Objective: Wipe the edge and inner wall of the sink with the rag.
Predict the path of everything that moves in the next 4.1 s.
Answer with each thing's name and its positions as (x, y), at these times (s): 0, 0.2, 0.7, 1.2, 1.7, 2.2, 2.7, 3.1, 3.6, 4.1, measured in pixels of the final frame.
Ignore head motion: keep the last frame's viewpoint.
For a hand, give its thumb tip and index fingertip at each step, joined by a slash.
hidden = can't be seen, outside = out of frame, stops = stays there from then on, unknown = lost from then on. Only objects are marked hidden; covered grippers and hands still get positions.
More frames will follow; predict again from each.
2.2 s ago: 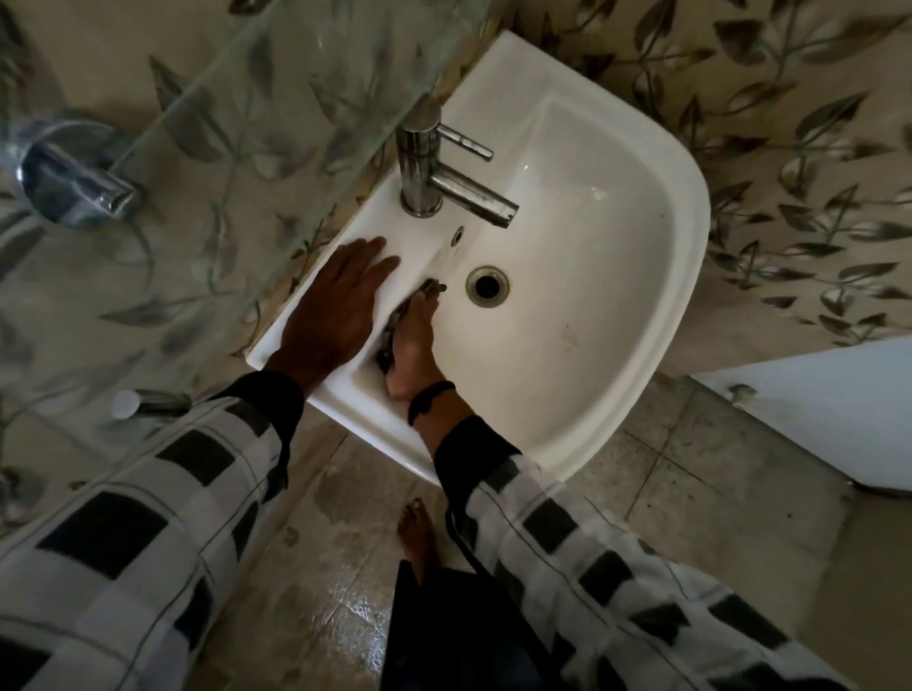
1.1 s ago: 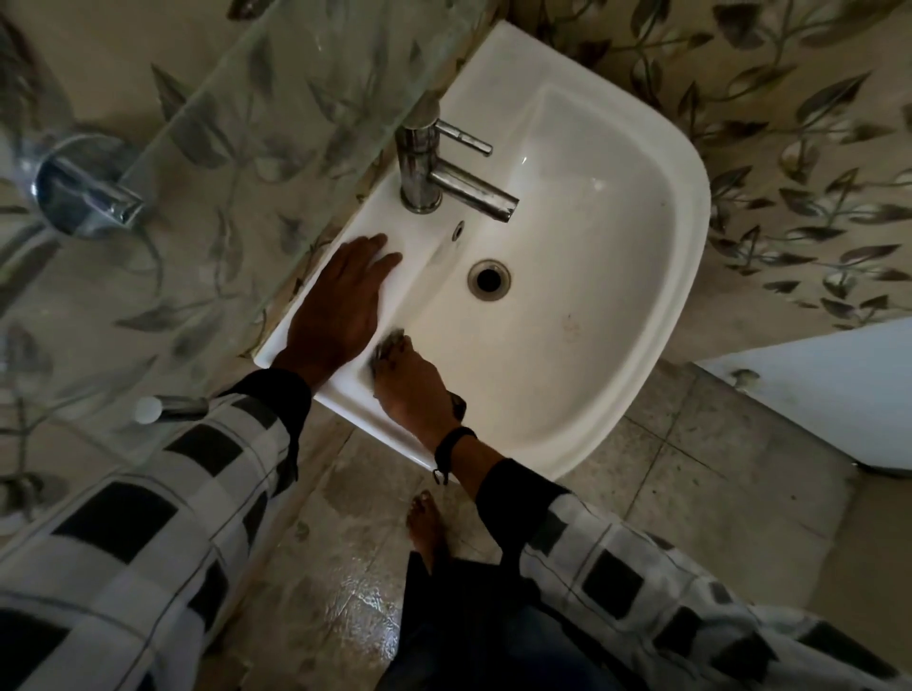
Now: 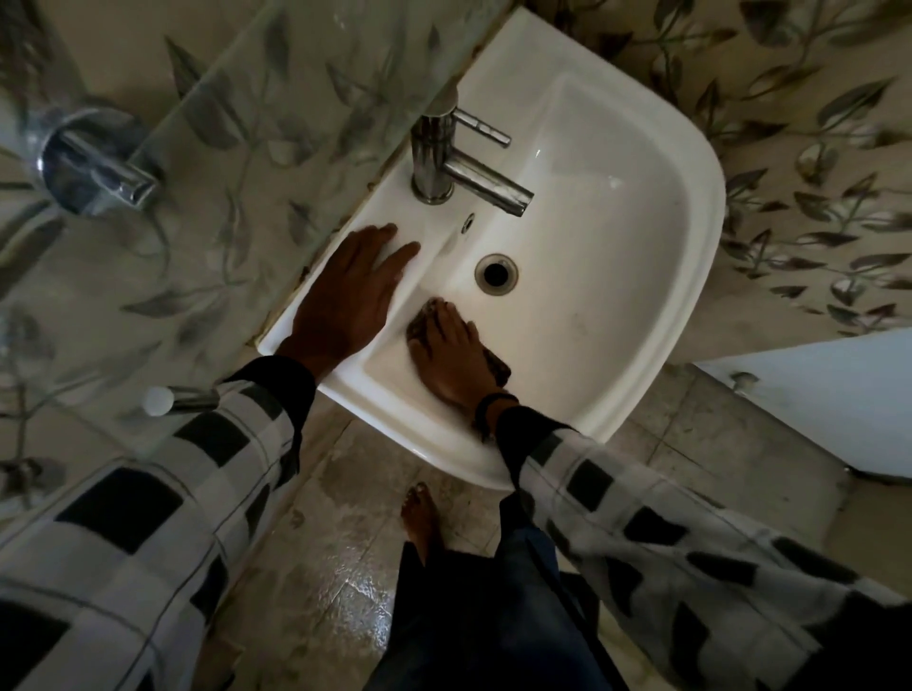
dark checkered rag: (435, 331) (448, 309) (434, 322) (442, 331) (419, 370) (433, 371) (396, 362) (398, 361) (473, 394) (533, 356)
left hand: (393, 269)/(409, 239) (405, 276)/(416, 245) stops
right hand: (418, 340)/(432, 308) (437, 326)/(449, 290) (419, 336)/(436, 302) (451, 347)/(440, 314) (420, 392)/(412, 354) (435, 390)/(428, 356) (401, 386)/(395, 357) (405, 392)/(395, 359) (467, 412)/(459, 374) (502, 373)/(508, 334)

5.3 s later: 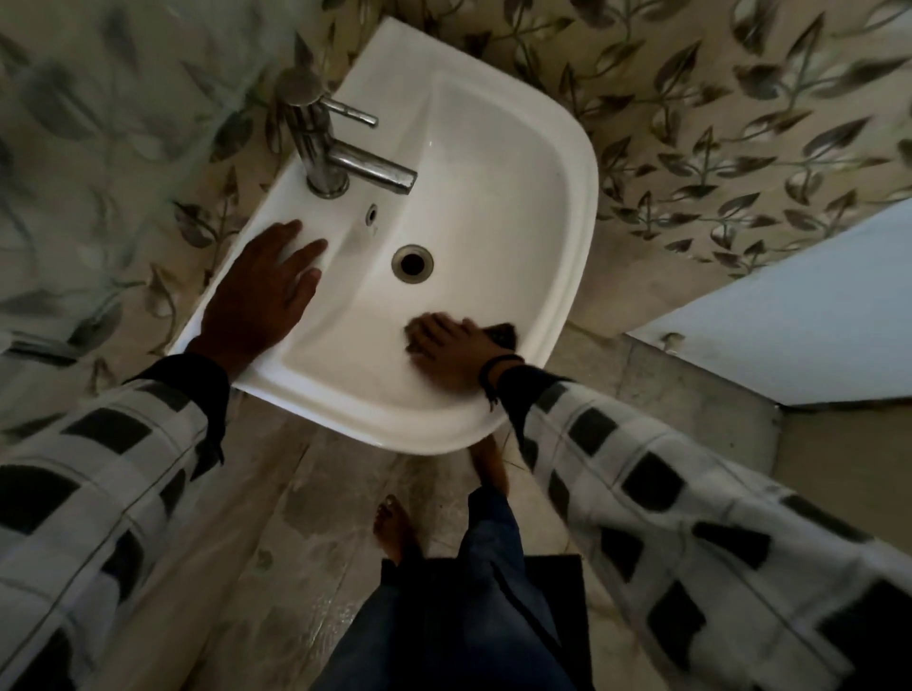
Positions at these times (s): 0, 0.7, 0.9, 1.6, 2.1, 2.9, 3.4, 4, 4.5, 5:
dark checkered rag: (463, 338) (449, 347) (446, 344) (442, 345) (469, 326) (484, 275) (472, 221) (469, 206) (474, 173) (488, 133)
left hand: (314, 271)/(316, 238) (363, 265)/(363, 222) (358, 265)/(359, 219) (359, 259)/(357, 225) (353, 259)/(353, 228) stops
right hand: (417, 355)/(417, 321) (407, 369)/(407, 333) (404, 365)/(404, 330) (403, 366)/(402, 330) (432, 347)/(417, 320) (432, 275)/(441, 250) (427, 227)/(430, 195) (416, 231)/(410, 205) (441, 199)/(423, 178) (458, 139)/(453, 102)

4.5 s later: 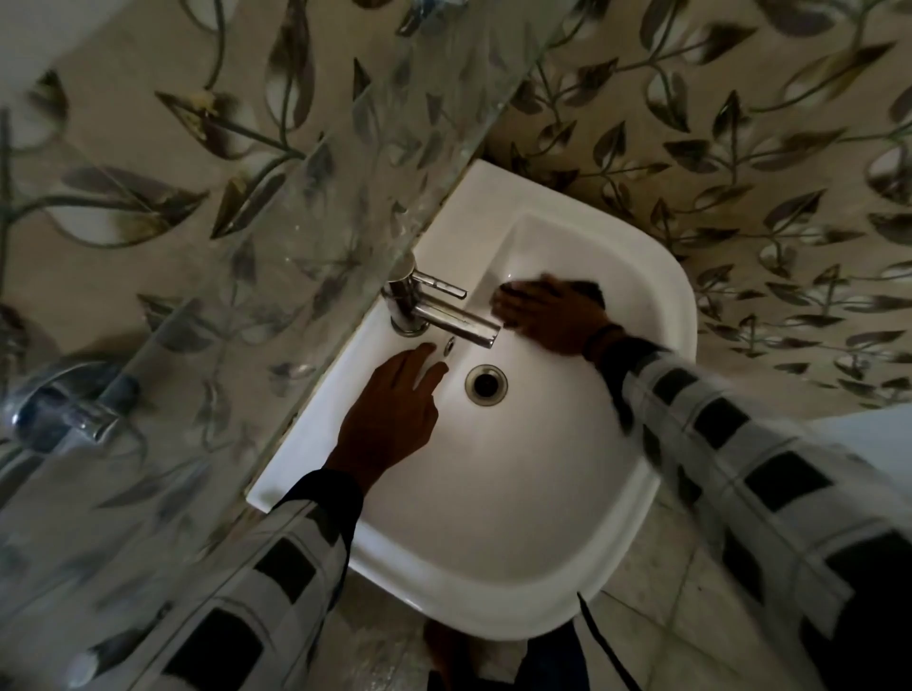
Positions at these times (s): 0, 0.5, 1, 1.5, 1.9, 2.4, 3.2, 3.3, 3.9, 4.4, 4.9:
dark checkered rag: (556, 299) (573, 265) (583, 315) (584, 365) (618, 336) (599, 373) (638, 343) (584, 381) (621, 352) (529, 476) (479, 476)
right hand: (519, 324)/(502, 301) (540, 271)/(537, 236) (547, 337)/(530, 302) (559, 387)/(543, 365) (617, 363)/(613, 334) (604, 399)/(599, 395) (632, 377)/(636, 338) (586, 393)/(572, 370) (617, 374)/(614, 365) (527, 522)/(519, 488) (476, 521)/(466, 472)

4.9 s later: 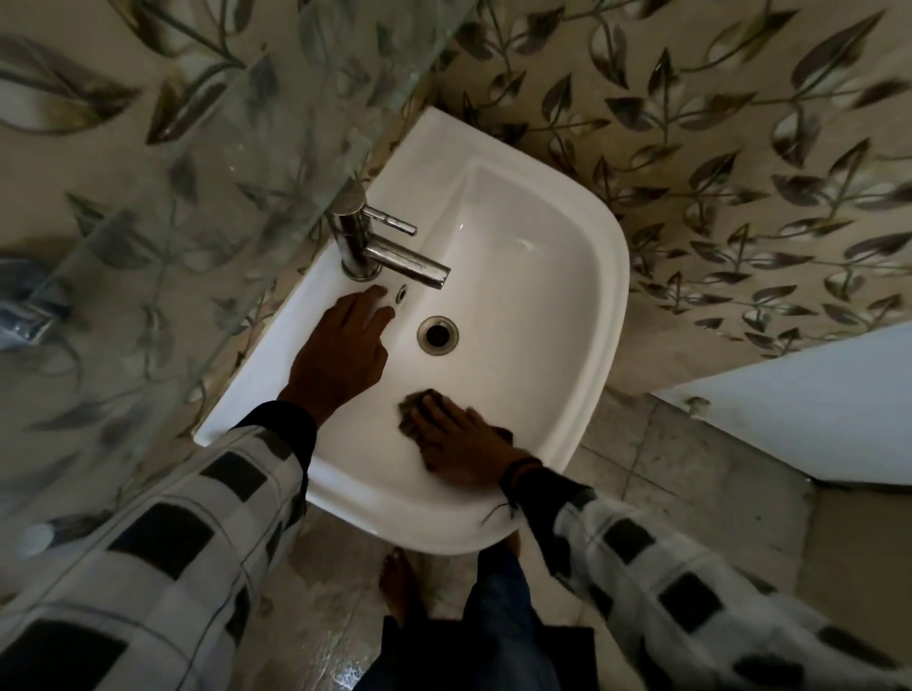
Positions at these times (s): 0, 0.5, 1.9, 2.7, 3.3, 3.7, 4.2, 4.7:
dark checkered rag: (430, 417) (443, 388) (498, 376) (480, 443) (416, 477) (472, 350) (414, 471) (409, 476)
right hand: (427, 458)/(418, 415) (430, 423)/(429, 391) (496, 343)/(496, 340) (473, 427)/(471, 413) (411, 456)/(419, 451) (476, 337)/(480, 345) (423, 514)/(408, 467) (423, 502)/(407, 466)

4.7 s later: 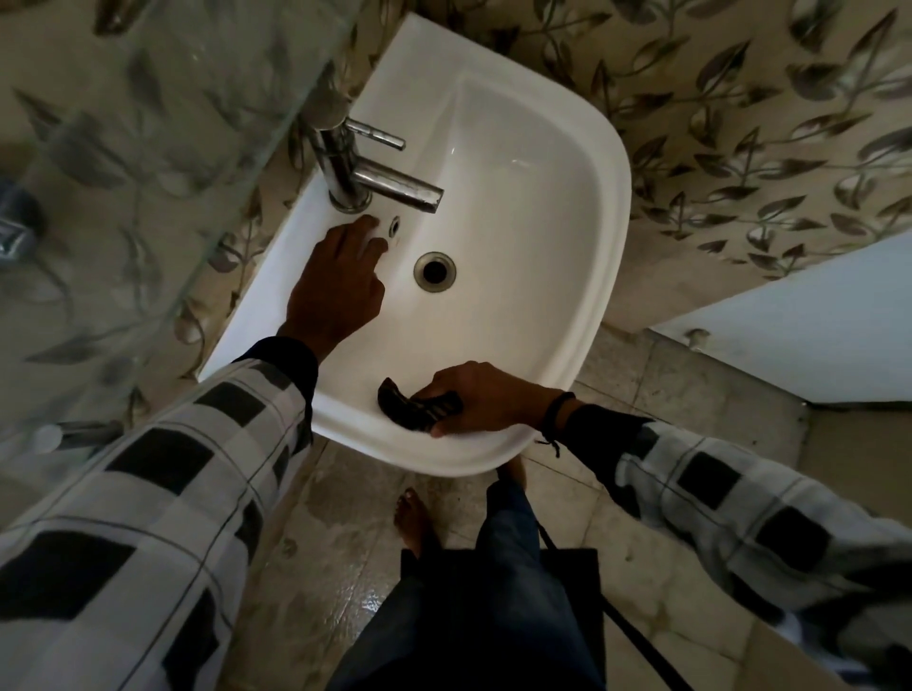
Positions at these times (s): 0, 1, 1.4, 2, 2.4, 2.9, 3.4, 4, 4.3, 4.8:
dark checkered rag: (415, 407) (480, 307) (447, 294) (461, 253) (456, 248) (435, 255) (435, 255) (440, 270) (455, 195) (470, 282)
right hand: (431, 430)/(412, 398) (485, 278)/(476, 272) (480, 316)/(463, 289) (478, 289)/(467, 283) (457, 283)/(457, 249) (444, 283)/(444, 276) (443, 285)/(429, 254) (469, 281)/(446, 270) (461, 236)/(449, 197) (486, 292)/(466, 281)

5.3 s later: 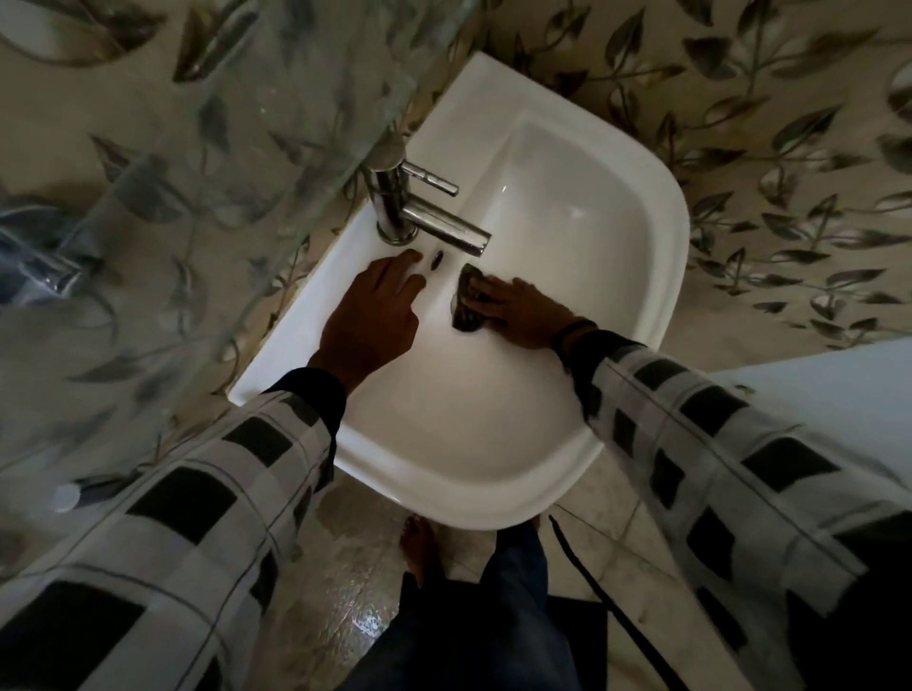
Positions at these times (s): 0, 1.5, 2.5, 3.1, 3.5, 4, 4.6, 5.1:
dark checkered rag: (470, 298) (500, 166) (424, 296) (405, 314) (391, 337) (410, 306) (388, 333) (362, 388)
left hand: (403, 307)/(414, 285) (414, 290)/(409, 249) (353, 290)/(366, 258) (360, 301)/(371, 265) (358, 305)/(378, 272) stops
right hand: (487, 320)/(468, 298) (490, 172)/(516, 157) (423, 278)/(440, 262) (393, 302)/(418, 278) (388, 320)/(405, 292) (408, 300)/(416, 280) (385, 312)/(398, 290) (348, 400)/(369, 407)

